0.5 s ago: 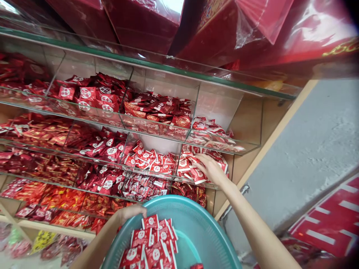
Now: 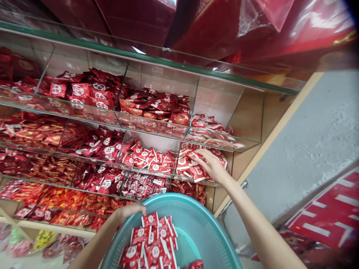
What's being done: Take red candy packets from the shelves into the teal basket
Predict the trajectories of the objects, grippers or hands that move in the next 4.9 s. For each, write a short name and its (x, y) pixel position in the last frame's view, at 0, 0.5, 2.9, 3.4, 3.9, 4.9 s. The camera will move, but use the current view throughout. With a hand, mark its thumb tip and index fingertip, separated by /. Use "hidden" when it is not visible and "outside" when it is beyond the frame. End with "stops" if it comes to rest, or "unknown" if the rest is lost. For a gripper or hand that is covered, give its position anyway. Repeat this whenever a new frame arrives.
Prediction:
teal plastic basket: (171, 238) (171, 239) (173, 246) (172, 258) (173, 254) (173, 245)
red candy packet with white edges: hidden hidden (196, 169) (192, 212) (183, 230) (183, 230)
right hand: (197, 160)/(193, 153) (202, 166)/(198, 157) (193, 172)/(201, 169) (194, 215)/(197, 208) (186, 231)/(181, 220) (183, 160)/(190, 160)

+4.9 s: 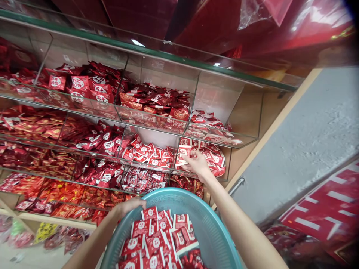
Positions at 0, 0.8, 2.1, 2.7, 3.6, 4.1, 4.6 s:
teal plastic basket: (171, 235) (172, 244) hidden (171, 246) (172, 238) (172, 240) (173, 242)
red candy packet with white edges: (186, 153) (190, 170) (186, 230) (185, 224) hidden hidden hidden
right hand: (182, 155)/(189, 155) (196, 167)/(194, 166) (190, 240)/(192, 231) (194, 221)/(190, 215) (189, 165)/(187, 155) (190, 165)/(184, 158) (194, 170)/(190, 157)

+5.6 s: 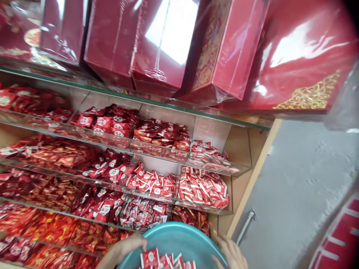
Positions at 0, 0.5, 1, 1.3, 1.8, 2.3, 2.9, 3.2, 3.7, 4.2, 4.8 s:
teal plastic basket: (171, 265) (168, 250) (174, 260) outside outside outside outside outside outside outside outside
red candy packet with white edges: hidden hidden hidden hidden hidden hidden hidden hidden hidden (198, 189) (193, 232)

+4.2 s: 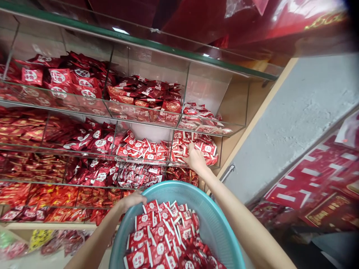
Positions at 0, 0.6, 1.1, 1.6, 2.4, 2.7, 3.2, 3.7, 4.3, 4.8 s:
teal plastic basket: (176, 232) (176, 236) (174, 223) (174, 223) (177, 232) (175, 229) (173, 223) (173, 217) (176, 234) (177, 237)
red candy packet with white edges: (188, 152) (183, 185) (180, 196) (177, 205) hidden hidden hidden hidden hidden hidden
red candy packet with white edges: hidden hidden hidden (179, 146) (190, 153) (188, 183) (187, 206) (188, 207) (190, 207) hidden
red candy packet with white edges: hidden hidden hidden hidden hidden hidden hidden (179, 157) (185, 156) (185, 215)
right hand: (185, 157)/(188, 149) (183, 190)/(183, 181) unknown

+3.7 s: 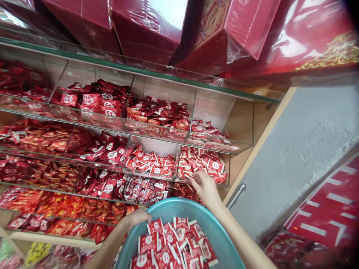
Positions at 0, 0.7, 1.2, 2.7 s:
teal plastic basket: (179, 241) (182, 262) (183, 267) (182, 243)
red candy packet with white edges: (187, 173) (193, 172) (193, 240) (194, 243)
right hand: (192, 178)/(192, 178) (194, 174)/(196, 170) (194, 241)/(194, 235) (215, 165)/(212, 155)

